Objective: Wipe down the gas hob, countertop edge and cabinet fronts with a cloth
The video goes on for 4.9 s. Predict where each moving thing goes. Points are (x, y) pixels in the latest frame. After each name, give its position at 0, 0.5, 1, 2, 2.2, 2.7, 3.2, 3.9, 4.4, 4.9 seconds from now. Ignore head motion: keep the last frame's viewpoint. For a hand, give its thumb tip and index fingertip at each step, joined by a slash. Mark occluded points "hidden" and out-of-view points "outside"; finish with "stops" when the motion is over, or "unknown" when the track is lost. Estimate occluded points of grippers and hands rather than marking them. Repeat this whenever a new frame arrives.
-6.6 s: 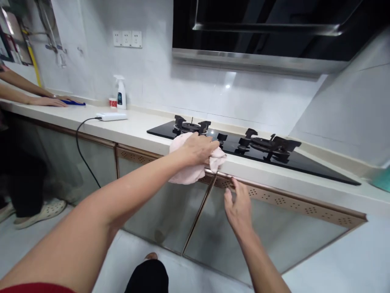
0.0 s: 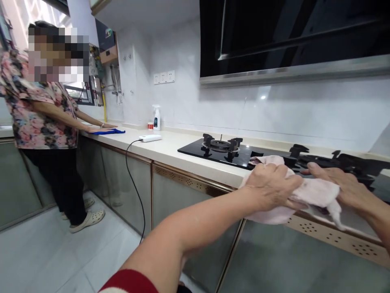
pale pink cloth: (292, 194) (255, 195) (225, 180) outside (336, 200) outside outside outside outside outside
left hand: (310, 205)/(292, 181) (262, 195)/(266, 167) (200, 156)/(197, 162) (197, 154)/(197, 158) (197, 155)/(196, 157) (196, 157)/(200, 155) (195, 156)/(197, 154) (196, 155)/(198, 156) stops

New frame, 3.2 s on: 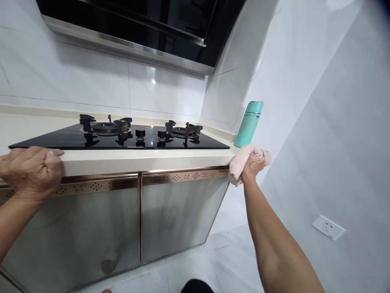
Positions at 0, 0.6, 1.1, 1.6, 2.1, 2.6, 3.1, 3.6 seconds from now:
pale pink cloth: (244, 162) (213, 212) (215, 184) (216, 160) (92, 163) (174, 161) (170, 165) (165, 170)
left hand: (52, 157)/(60, 152) (52, 156)/(60, 156) (52, 155)/(60, 157) (54, 154)/(61, 160) (53, 154)/(59, 162) (51, 155)/(62, 156) (53, 154)/(62, 160) (57, 155)/(61, 163)
right hand: (252, 155)/(259, 154) (216, 182)/(214, 186) unknown

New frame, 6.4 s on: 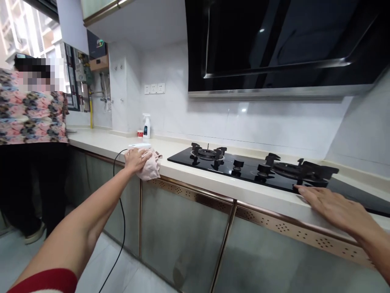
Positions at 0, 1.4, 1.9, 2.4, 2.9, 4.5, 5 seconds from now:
pale pink cloth: (149, 165) (199, 182) (140, 165) (145, 170) (232, 195) (328, 224) (376, 257)
left hand: (151, 154)/(148, 152) (205, 188)/(205, 167) (141, 170)/(144, 151) (154, 173)/(157, 158) (248, 202)/(245, 182) (190, 164)/(189, 161) (194, 161)/(188, 159)

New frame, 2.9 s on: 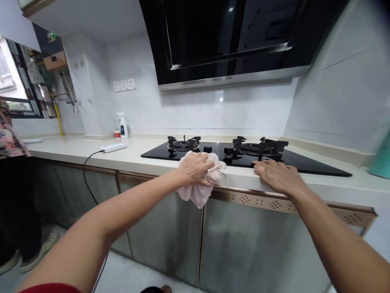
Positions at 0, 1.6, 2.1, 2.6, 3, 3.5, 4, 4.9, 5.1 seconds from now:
pale pink cloth: (201, 181) (276, 190) (310, 209) (347, 230) (244, 213) (165, 197) (206, 205) (298, 222) (345, 256)
left hand: (214, 185)/(211, 167) (164, 159)/(164, 156) (166, 155)/(162, 154) (167, 155)/(162, 154) (168, 156)/(163, 154) (168, 157)/(164, 156) (166, 157)/(163, 157) (164, 156)/(163, 154) (164, 154)/(162, 153)
right hand: (259, 165)/(253, 162) (275, 174)/(281, 167) unknown

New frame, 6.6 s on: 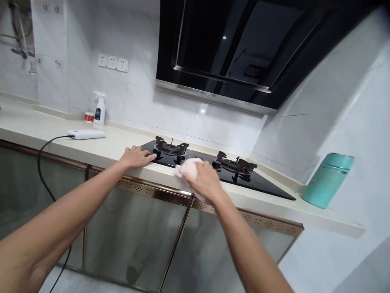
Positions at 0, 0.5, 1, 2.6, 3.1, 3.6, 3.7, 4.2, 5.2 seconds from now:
pale pink cloth: (191, 173) (165, 170) (182, 179) (193, 248) (179, 253) (184, 261) (180, 273) (187, 272) (203, 274)
left hand: (154, 156)/(150, 155) (152, 153)/(150, 153) (172, 168)/(172, 166) (182, 227)/(170, 216) (169, 225)/(166, 211) (168, 222)/(163, 201) (169, 223)/(164, 202) (152, 228)/(153, 211) (143, 247)/(142, 246)
right hand: (182, 172)/(193, 166) (166, 176)/(171, 158) (189, 168)/(195, 160) (211, 225)/(203, 218) (224, 244)/(223, 240) (218, 251)/(209, 229) (221, 271)/(210, 255) (241, 252)/(229, 237) (252, 255)/(240, 240)

